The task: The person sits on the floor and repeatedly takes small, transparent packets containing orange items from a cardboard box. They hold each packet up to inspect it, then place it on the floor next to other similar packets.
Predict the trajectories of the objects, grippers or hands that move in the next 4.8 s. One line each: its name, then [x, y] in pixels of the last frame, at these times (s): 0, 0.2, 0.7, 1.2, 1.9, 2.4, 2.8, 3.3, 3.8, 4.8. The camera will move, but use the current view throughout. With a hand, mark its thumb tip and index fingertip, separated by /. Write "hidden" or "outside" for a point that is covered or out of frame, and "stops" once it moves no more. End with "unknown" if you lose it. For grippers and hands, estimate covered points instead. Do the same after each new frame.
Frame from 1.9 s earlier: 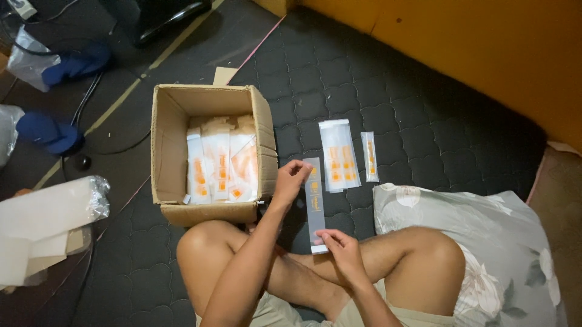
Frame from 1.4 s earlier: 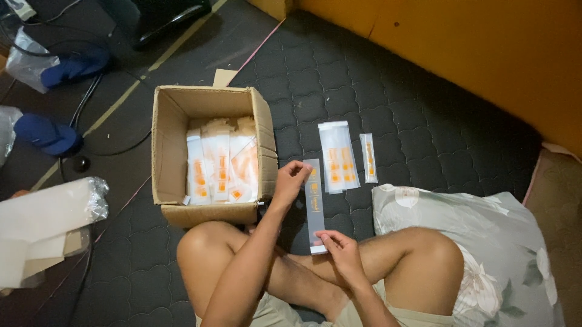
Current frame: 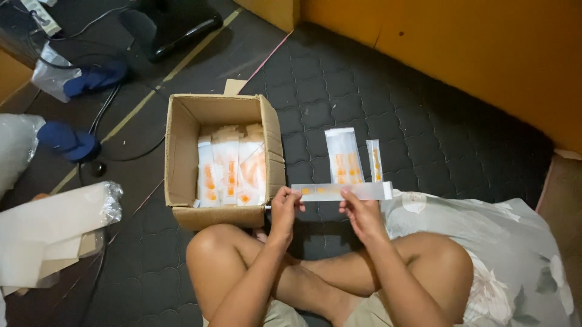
clear plastic packet with orange print: [341, 192] [338, 189] [337, 190] [337, 190] [349, 194] [337, 199] [331, 204] [321, 201] [321, 200] [327, 193]
left hand: [299, 193]/[297, 196] [296, 190]/[295, 195] [297, 191]/[296, 194] [297, 190]/[296, 193] [313, 209]/[309, 211] [331, 201]/[333, 198] [323, 173]/[324, 176] [318, 168]/[319, 173] [316, 167]/[318, 171] [295, 173]/[296, 179]
right hand: [343, 191]/[346, 191] [360, 188]/[361, 188] [361, 189]/[361, 192] [361, 189]/[360, 193] [368, 184]/[370, 181] [336, 203]/[338, 194] [331, 211]/[330, 204] [324, 234]/[322, 235] [324, 234]/[323, 234] [355, 213]/[359, 213]

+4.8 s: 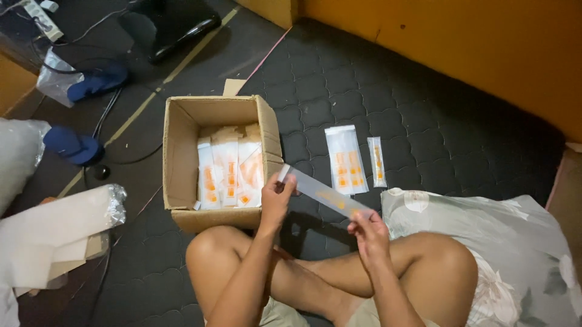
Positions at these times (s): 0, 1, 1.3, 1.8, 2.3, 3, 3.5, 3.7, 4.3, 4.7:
clear plastic packet with orange print: [326, 195] [330, 190] [331, 190] [333, 191] [334, 191] [343, 220] [332, 207] [329, 201] stops
left hand: [293, 176]/[294, 182] [299, 193]/[299, 194] [299, 193]/[297, 193] [301, 193]/[300, 194] [302, 195]/[301, 197] [333, 199]/[335, 191] [321, 161]/[320, 164] [320, 157]/[320, 159] stops
right hand: [356, 215]/[359, 215] [377, 189]/[380, 188] [374, 190]/[376, 188] [377, 191]/[377, 189] [379, 189]/[382, 188] [343, 192]/[345, 185] [336, 206]/[337, 196] [333, 223]/[333, 212] [333, 230]/[333, 224] [334, 231]/[332, 225]

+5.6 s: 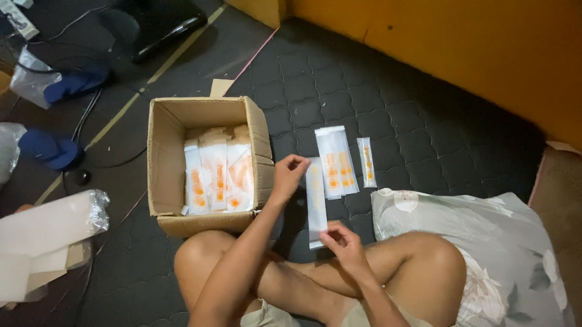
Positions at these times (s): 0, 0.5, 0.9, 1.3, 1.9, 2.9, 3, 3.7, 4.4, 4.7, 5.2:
clear plastic packet with orange print: [316, 203] [338, 218] [322, 200] [311, 197] [313, 199] [334, 160] stops
clear plastic packet with orange print: [218, 174] [218, 174] [218, 174] [218, 174] [218, 174] [218, 174] [218, 174] [218, 174] [218, 174] [224, 188] [211, 176]
left hand: [309, 161]/[309, 163] [320, 203]/[325, 195] [317, 174]/[316, 177] [304, 165]/[305, 168] [305, 167]/[307, 171] [333, 134]/[332, 134] [332, 135]/[332, 134] [334, 139]/[334, 129] [212, 166]/[213, 167] [220, 173]/[221, 173] [196, 159]/[188, 139]
right hand: [322, 236]/[321, 235] [339, 196]/[338, 191] [330, 196]/[322, 195] [324, 230]/[315, 230] [326, 238]/[317, 238] [336, 193]/[341, 186] [335, 192]/[340, 185] [331, 188]/[337, 182] [217, 172]/[221, 166] [225, 175]/[233, 173] [220, 159]/[226, 160]

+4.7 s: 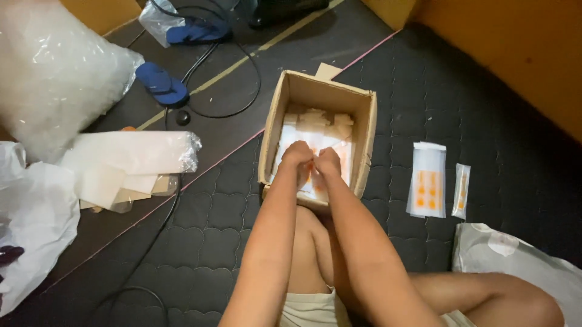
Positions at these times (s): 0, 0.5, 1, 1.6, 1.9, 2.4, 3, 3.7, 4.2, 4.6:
clear plastic packet with orange print: [308, 169] [312, 154] [390, 181] [421, 231] [424, 226] [426, 220] [425, 218] [427, 215] [451, 245] [443, 227]
left hand: [310, 154]/[307, 154] [305, 134]/[304, 112] [374, 176]/[373, 171] [407, 222]/[408, 220] [391, 206]/[389, 207] [388, 202]/[386, 205] [387, 201]/[385, 205] [389, 201]/[388, 201] [418, 258]/[428, 245] [440, 213]/[439, 211]
right hand: [312, 157]/[318, 158] [320, 140]/[323, 143] [397, 182]/[396, 180] [426, 236]/[426, 231] [452, 240]/[452, 232] [477, 238]/[471, 231] [474, 235]/[469, 229] [465, 232]/[466, 228] [473, 226]/[478, 222] [439, 226]/[444, 216]

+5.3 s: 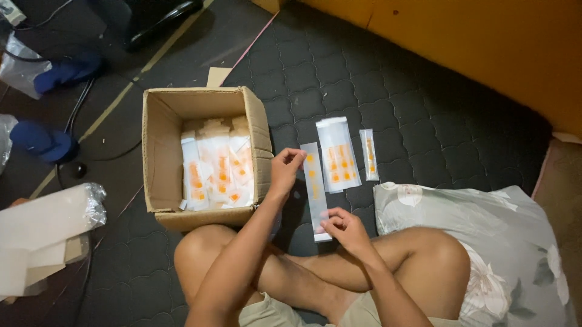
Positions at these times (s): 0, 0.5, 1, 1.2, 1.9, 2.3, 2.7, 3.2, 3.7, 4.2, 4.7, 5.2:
clear plastic packet with orange print: [316, 192] [315, 192] [313, 194] [313, 193] [341, 191] [377, 211] [343, 199] [332, 193] [331, 193] [332, 193] [342, 194] [344, 219]
left hand: [306, 154]/[307, 153] [306, 153]/[306, 153] [307, 154]/[307, 154] [307, 154]/[307, 154] [297, 188]/[292, 188] [332, 214]/[332, 215] [293, 205]/[292, 206] [283, 198]/[283, 197] [284, 198]/[284, 197] [284, 197]/[282, 194] [289, 203]/[291, 200] [313, 222]/[323, 206]
right hand: [322, 225]/[320, 215] [320, 225]/[317, 215] [317, 226]/[314, 219] [316, 227]/[314, 219] [370, 195]/[367, 195] [331, 208]/[330, 213] [342, 199]/[344, 202] [359, 194]/[361, 193] [359, 193]/[361, 191] [359, 194]/[362, 191] [367, 191]/[371, 190] [345, 201]/[349, 197]

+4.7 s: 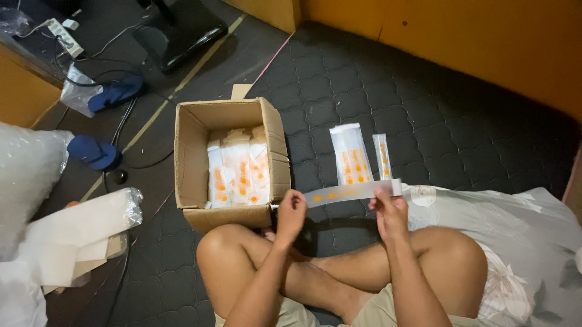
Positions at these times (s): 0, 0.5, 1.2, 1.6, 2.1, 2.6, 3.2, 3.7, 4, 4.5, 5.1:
clear plastic packet with orange print: [352, 193] [353, 215] [329, 196] [323, 192] [321, 188] [322, 188] [323, 189] [340, 199] [334, 197] [324, 192] [324, 188]
left hand: [302, 201]/[304, 199] [323, 218]/[333, 203] [324, 165]/[321, 169] [317, 161]/[317, 164] [316, 157]/[314, 159] [317, 158]/[316, 160] [318, 165]/[319, 168] [326, 195]/[330, 188] [333, 178]/[332, 177] [321, 152]/[319, 154] [320, 147]/[320, 152]
right hand: [376, 189]/[381, 188] [354, 198]/[357, 194] [332, 217]/[332, 209] [330, 229]/[330, 219] [329, 232]/[328, 221] [328, 232]/[326, 223] [328, 228]/[327, 225] [346, 191]/[343, 189] [341, 186]/[330, 185] [333, 207]/[323, 204] [334, 221]/[324, 221]

